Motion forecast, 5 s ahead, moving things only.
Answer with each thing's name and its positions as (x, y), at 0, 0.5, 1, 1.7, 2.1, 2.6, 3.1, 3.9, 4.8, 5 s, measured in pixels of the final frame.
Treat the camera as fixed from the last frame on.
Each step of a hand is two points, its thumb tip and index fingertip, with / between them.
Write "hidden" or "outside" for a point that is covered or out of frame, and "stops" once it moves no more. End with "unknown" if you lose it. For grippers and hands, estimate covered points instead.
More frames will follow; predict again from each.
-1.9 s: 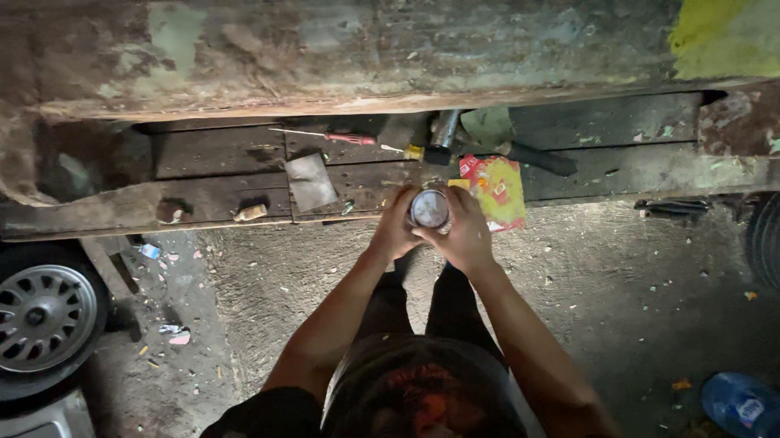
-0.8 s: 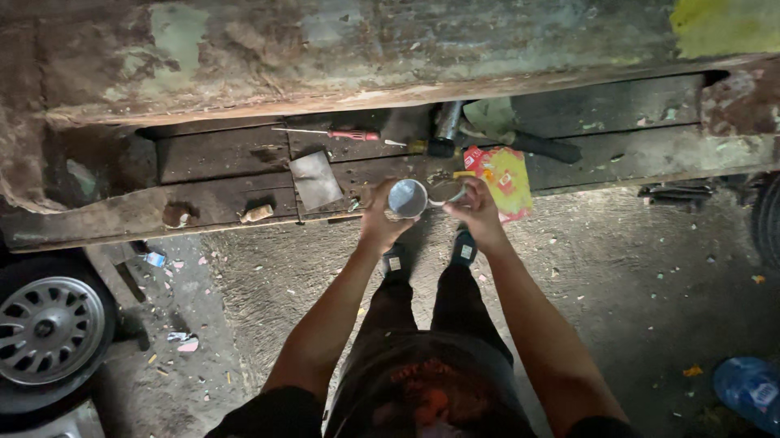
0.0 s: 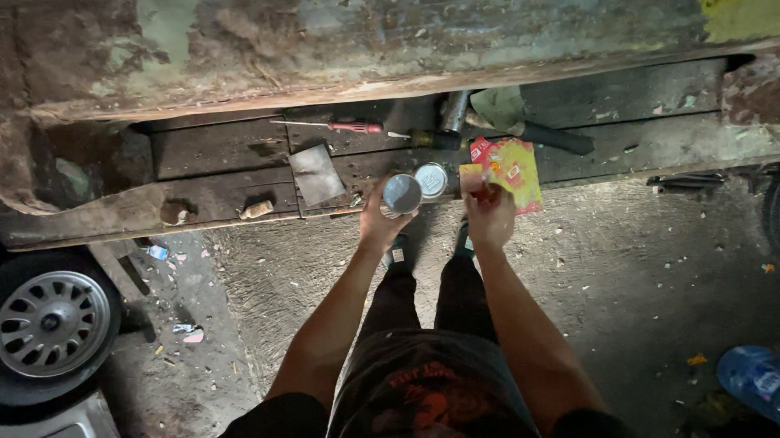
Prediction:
small metal putty can: (401, 195) (404, 194) (441, 170) (465, 170) (466, 172) (465, 173) (465, 173) (462, 166) (454, 172) (454, 172)
small pink and yellow putty spreader: (472, 179) (479, 175) (490, 183) (500, 178) (492, 178) (483, 177) (475, 177) (477, 170) hidden hidden
left hand: (423, 209)/(389, 165) (420, 212)/(395, 169) (442, 198)/(433, 143) (458, 206)/(470, 135) (460, 206)/(475, 139) (456, 205)/(473, 139) (451, 207)/(473, 140) (454, 198)/(464, 134) (449, 198)/(459, 143) (453, 194)/(460, 142)
right hand: (462, 189)/(484, 182) (473, 167)/(484, 169) (502, 190)/(504, 183) (485, 168)/(489, 160) (489, 164)/(495, 162) (484, 169)/(489, 166) (471, 174)/(472, 167) (493, 173)/(491, 175) (468, 178)/(468, 167) (465, 178)/(465, 168)

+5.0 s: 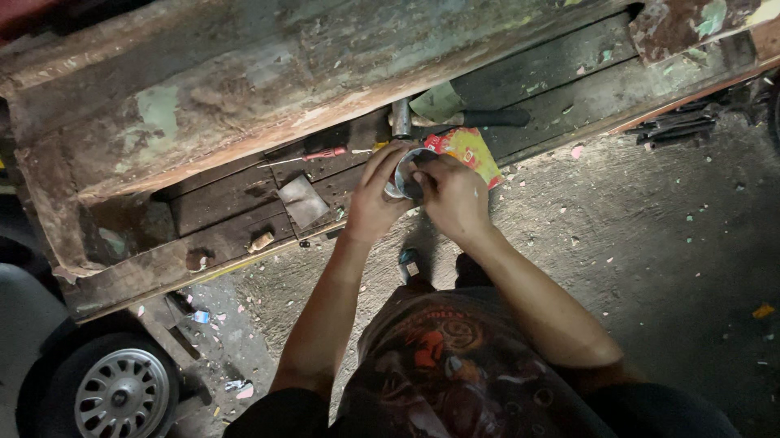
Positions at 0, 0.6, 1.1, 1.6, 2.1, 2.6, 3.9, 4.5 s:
small metal putty can: (411, 174) (409, 172) (410, 174) (410, 171) (416, 174) (410, 171) (365, 188) (361, 189)
small pink and yellow putty spreader: hidden hidden (409, 175) (426, 168) (415, 172) (438, 169) (463, 187) (455, 194)
left hand: (418, 194)/(404, 148) (417, 194)/(402, 149) (419, 196)/(400, 151) (420, 189)/(398, 147) (427, 193)/(404, 151) (425, 190)/(398, 150) (401, 201)/(359, 176) (393, 204)/(355, 175)
right hand: (419, 176)/(418, 168) (411, 174)/(414, 174) (407, 179)/(408, 173) (437, 165)/(438, 177) (423, 174)/(425, 170) (453, 166)/(451, 171) (474, 189)/(479, 194) (465, 194)/(469, 202)

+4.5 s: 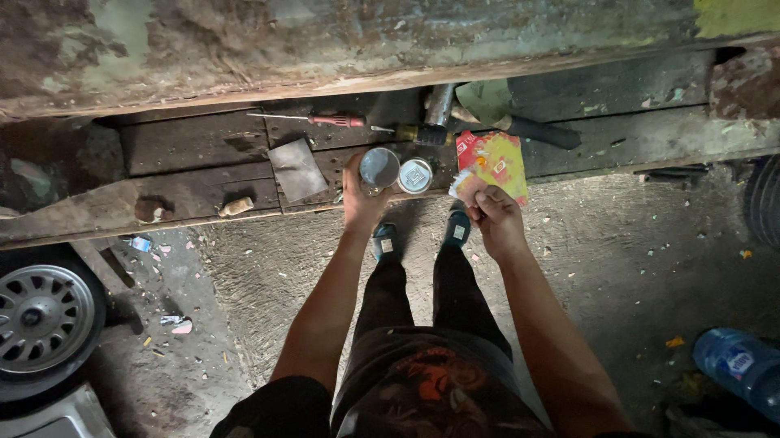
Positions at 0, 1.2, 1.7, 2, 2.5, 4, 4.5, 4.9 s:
round can lid: (416, 175) (407, 166) (404, 168) (417, 180) (354, 170) (386, 161) stops
small pink and yellow putty spreader: (468, 189) (471, 180) (469, 173) (468, 167) (450, 165) (449, 170) (455, 168) (460, 170)
left hand: (396, 181)/(363, 139) (418, 173)/(376, 170) (417, 164)/(367, 166) (432, 184)/(383, 167) (366, 184)/(332, 147) (397, 176)/(395, 125) (394, 180)/(395, 133) (386, 180)/(389, 136)
right hand: (479, 192)/(480, 201) (479, 179)/(485, 184) (477, 170)/(483, 172) (477, 165)/(482, 166) (457, 163)/(458, 165) (459, 172)/(462, 179) (466, 169)/(467, 175) (469, 173)/(472, 184)

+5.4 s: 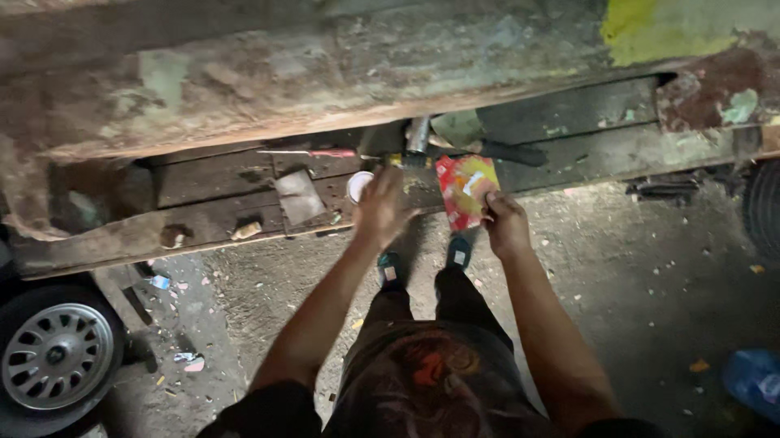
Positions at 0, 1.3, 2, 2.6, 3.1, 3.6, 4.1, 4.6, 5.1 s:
small pink and yellow putty spreader: (481, 190) (516, 182) (582, 122) (588, 105) (615, 65) (618, 59) (589, 75) (593, 68) (565, 85)
red mixing card with yellow smears: (467, 189) (512, 185) (565, 143) (576, 119) (564, 100) (553, 93) (563, 97) (573, 100) (560, 106)
left hand: (421, 210)/(406, 168) (461, 193)/(457, 172) (482, 133)/(482, 116) (489, 111)/(491, 88) (481, 107)/(480, 83) (478, 102)/(475, 82) (484, 108)/(489, 86) (493, 114)/(496, 89) (494, 116)/(498, 89)
right hand: (488, 188)/(488, 187) (538, 190)/(538, 182) (601, 135)/(611, 119) (633, 138)/(603, 112) (640, 88)/(637, 70) (644, 67)/(649, 56) (628, 86)/(621, 67) (619, 71)/(615, 57) (564, 113)/(582, 100)

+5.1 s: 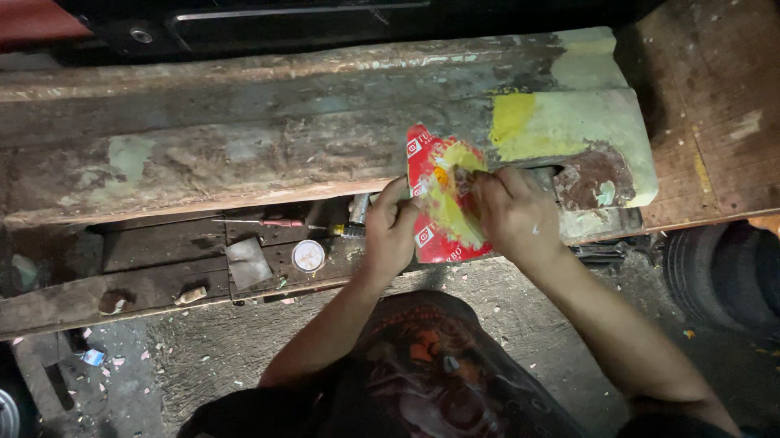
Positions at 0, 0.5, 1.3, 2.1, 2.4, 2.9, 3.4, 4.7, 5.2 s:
small pink and yellow putty spreader: (466, 179) (498, 165) (522, 184) (488, 206) (517, 194) (493, 192) (523, 184) (482, 185) (499, 204)
red mixing card with yellow smears: (447, 197) (452, 202) (469, 219) (467, 232) (467, 226) (465, 205) (464, 202) (461, 204) (455, 200)
left hand: (420, 200)/(422, 179) (416, 210)/(415, 187) (430, 208)/(436, 186) (438, 213)/(448, 192) (434, 210)/(443, 190) (432, 206)/(438, 184) (423, 208)/(425, 183) (429, 216)/(431, 198) (418, 209)/(419, 185)
right hand: (468, 199)/(479, 191) (514, 165)/(510, 156) (535, 192)/(538, 182) (501, 211)/(504, 197) (534, 191)/(542, 181) (497, 211)/(502, 199) (543, 184)/(547, 178) (483, 201)/(492, 191) (520, 202)/(517, 203)

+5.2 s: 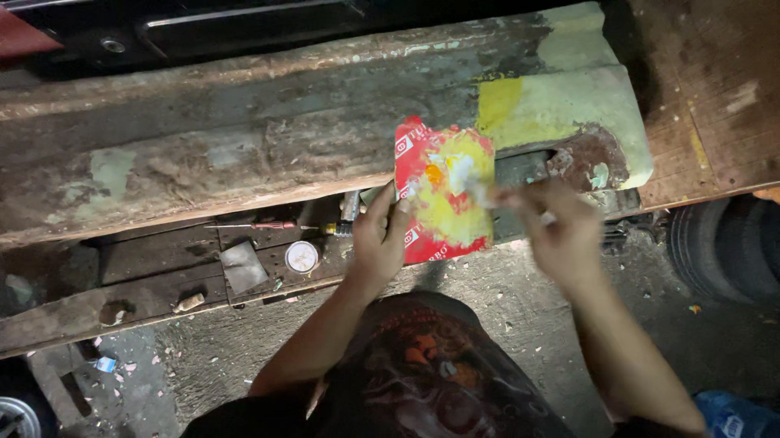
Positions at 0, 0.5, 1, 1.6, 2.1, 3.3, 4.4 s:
small pink and yellow putty spreader: (487, 195) (503, 178) (466, 214) (494, 181) (480, 181) (482, 197) (465, 211)
red mixing card with yellow smears: (444, 192) (453, 211) (442, 206) (449, 214) (446, 216) (440, 202) (437, 207)
left hand: (406, 203)/(406, 179) (414, 211)/(418, 189) (402, 206)/(406, 182) (408, 215)/(416, 194) (409, 216)/(417, 196) (400, 205)/(406, 182) (400, 206)/(406, 186)
right hand: (509, 191)/(505, 193) (520, 173)/(521, 163) (468, 217)/(460, 211) (508, 172)/(508, 163) (493, 177)/(493, 165) (499, 189)/(500, 187) (478, 207)/(475, 199)

